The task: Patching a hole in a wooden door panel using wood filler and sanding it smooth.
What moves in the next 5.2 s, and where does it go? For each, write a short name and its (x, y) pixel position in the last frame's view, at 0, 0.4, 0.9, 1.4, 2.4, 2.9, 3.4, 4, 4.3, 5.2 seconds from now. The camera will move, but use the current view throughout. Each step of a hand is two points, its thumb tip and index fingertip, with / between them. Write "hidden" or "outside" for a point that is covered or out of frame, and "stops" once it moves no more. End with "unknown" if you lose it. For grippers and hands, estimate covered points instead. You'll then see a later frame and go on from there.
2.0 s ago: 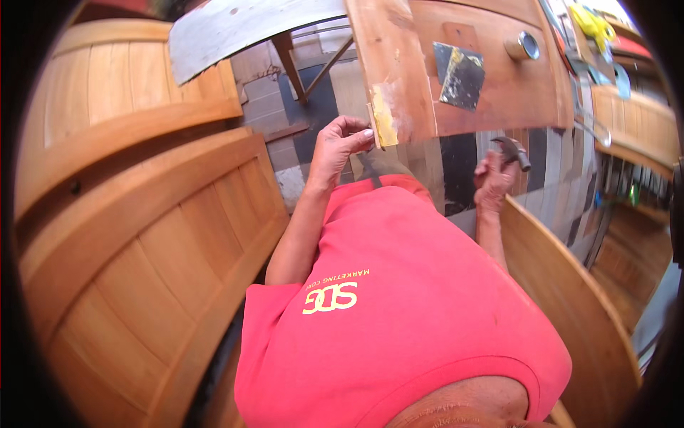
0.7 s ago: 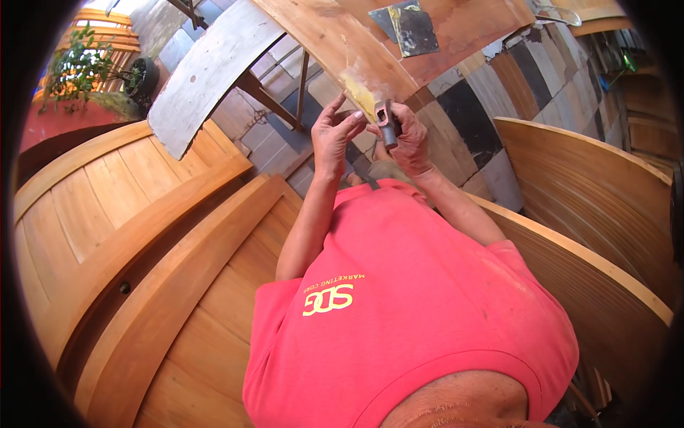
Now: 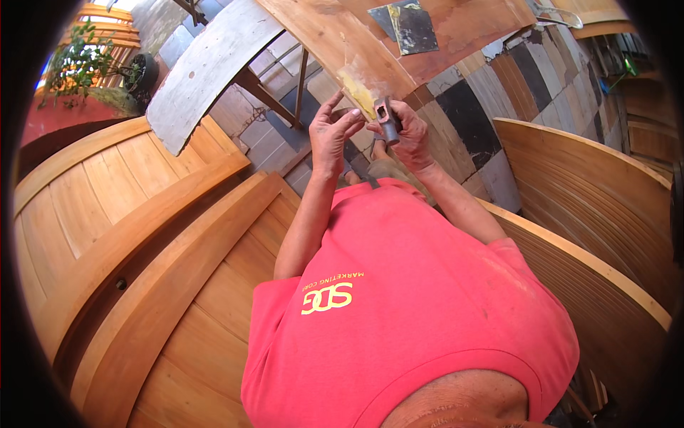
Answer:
claw hammer: (387, 120) (385, 121) (385, 120) (385, 120) (406, 112) (453, 58) (465, 14) (471, 20) stops
small thin wood strip: (356, 105) (357, 107) (356, 108) (357, 108) (357, 107) (360, 107) (352, 118) (357, 112) (364, 105) (366, 103)
left hand: (357, 111)/(342, 93) (356, 112)/(342, 94) (354, 114)/(351, 108) (354, 114)/(349, 107) (354, 110)/(355, 110) (354, 109)/(352, 105) (349, 116)/(355, 107) (352, 111)/(359, 105) (355, 105)/(361, 99) (360, 104)/(350, 96)
right hand: (370, 129)/(381, 107) (371, 128)/(381, 106) (370, 130)/(379, 107) (370, 129)/(380, 107) (383, 124)/(392, 110) (447, 64)/(449, 59) (466, 24)/(469, 17) outside outside outside

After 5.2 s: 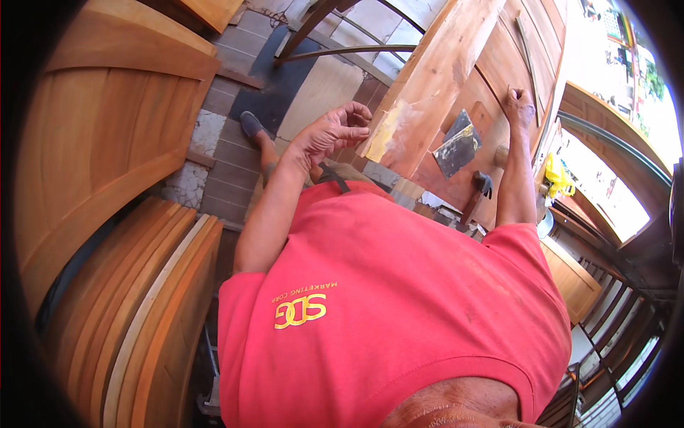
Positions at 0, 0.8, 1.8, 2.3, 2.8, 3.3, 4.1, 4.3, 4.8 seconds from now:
right hand: (510, 86)/(512, 90) (503, 100)/(506, 96) (500, 110)/(503, 108) (508, 90)/(510, 90) (432, 79)/(423, 71) (368, 102)/(364, 101) (366, 117)/(362, 112) (376, 115)/(374, 109) (384, 116)/(381, 113)

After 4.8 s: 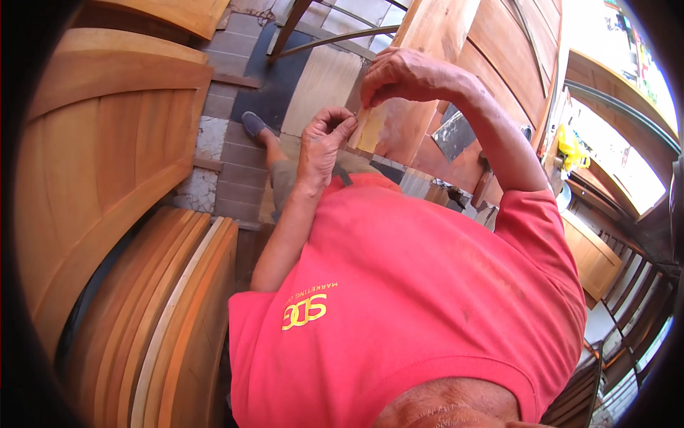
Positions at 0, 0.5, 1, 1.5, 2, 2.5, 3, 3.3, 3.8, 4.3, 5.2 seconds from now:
left hand: (353, 123)/(351, 118) (341, 132)/(340, 130) (339, 133)/(337, 131) (339, 134)/(340, 131) (340, 136)/(340, 133) (344, 135)/(345, 131) (343, 134)/(344, 133) (340, 128)/(338, 125) (347, 105)/(344, 97) (357, 102)/(357, 97) (359, 104)/(358, 99)
right hand: (374, 104)/(371, 101) (370, 102)/(363, 101) (363, 91)/(360, 92) (370, 100)/(367, 98) (369, 102)/(368, 99) (370, 100)/(369, 96) (370, 100)/(368, 97) (371, 103)/(371, 99) (372, 104)/(372, 100) (376, 103)/(372, 96) (374, 94)/(365, 88)

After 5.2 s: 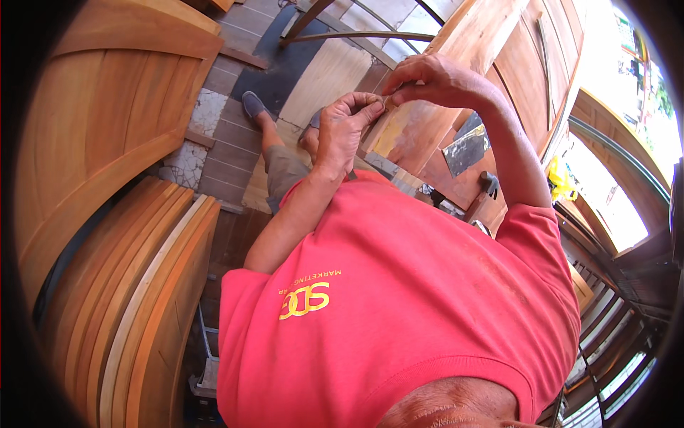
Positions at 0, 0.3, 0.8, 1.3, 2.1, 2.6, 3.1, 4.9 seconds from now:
claw hammer: (485, 193) (485, 193) (485, 193) (484, 191) (483, 189) (483, 184) (498, 173) (493, 124)
small thin wood strip: (375, 126) (377, 128) (432, 103) (439, 91) (423, 86) (434, 89) stops
left hand: (380, 105)/(379, 100) (380, 105)/(379, 100) (431, 93)/(437, 89) (435, 81)/(443, 79) (430, 74)/(432, 69) (436, 80)/(440, 75) (435, 77)/(437, 73) (437, 85)/(442, 80)
right hand: (397, 99)/(388, 91) (397, 116)/(388, 102) (439, 108)/(438, 94) (452, 96)/(457, 77) (490, 193)/(493, 193) (476, 192)/(477, 197) (495, 185)/(493, 182) (484, 133)/(494, 135)

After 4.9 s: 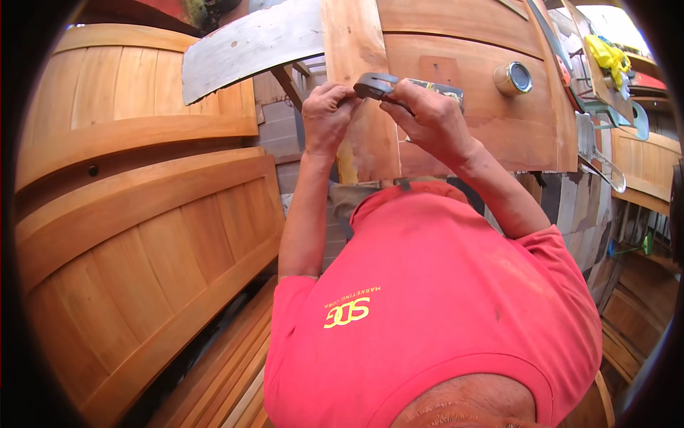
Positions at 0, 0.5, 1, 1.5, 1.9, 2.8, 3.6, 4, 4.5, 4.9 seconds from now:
claw hammer: (387, 90) (397, 77) (426, 81) (428, 90) (431, 87) (382, 96) (320, 129) (317, 137) stops
small thin wood strip: (357, 103) (359, 98) (355, 104) (349, 108) (314, 147) (344, 169) (339, 163) (339, 167) (340, 167) (342, 171)
small nail: hidden hidden hidden (348, 90) (305, 134) (338, 154) (334, 153) stops
left hand: (357, 98)/(355, 92) (358, 99)/(356, 92) (355, 108)/(345, 97) (351, 103)/(348, 102) (312, 143)/(312, 138) (343, 167)/(343, 163) (344, 166)/(347, 167) (339, 181)/(340, 165) (338, 177)/(340, 163) (338, 175)/(340, 163)
right hand: (388, 104)/(399, 96) (397, 99)/(405, 90) (425, 97)/(433, 89) (435, 103)/(439, 99) (441, 100)/(445, 96) (393, 106)/(400, 96) (339, 145)/(313, 124) (336, 149)/(309, 133) (336, 144)/(310, 131) (333, 143)/(308, 129)

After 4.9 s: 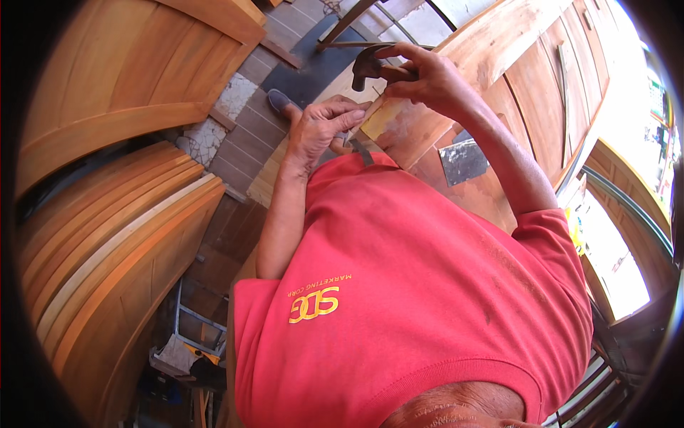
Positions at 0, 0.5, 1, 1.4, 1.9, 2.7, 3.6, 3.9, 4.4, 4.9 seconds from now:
claw hammer: (383, 67) (392, 47) (374, 42) (368, 50) (372, 51) (373, 43) (374, 73) (374, 71) (375, 72) (379, 59)
small thin wood strip: (366, 117) (368, 112) (376, 105) (377, 108) (373, 110) (375, 110) (375, 111) (375, 110) (375, 110) (379, 105)
right hand: (389, 90)/(380, 56) (395, 67)/(395, 42) (392, 39)/(378, 28) (383, 48)/(373, 42) (386, 47)/(374, 40) (389, 44)/(378, 35) (392, 95)/(372, 60) (393, 94)/(372, 61) (395, 92)/(373, 65) (397, 79)/(380, 53)

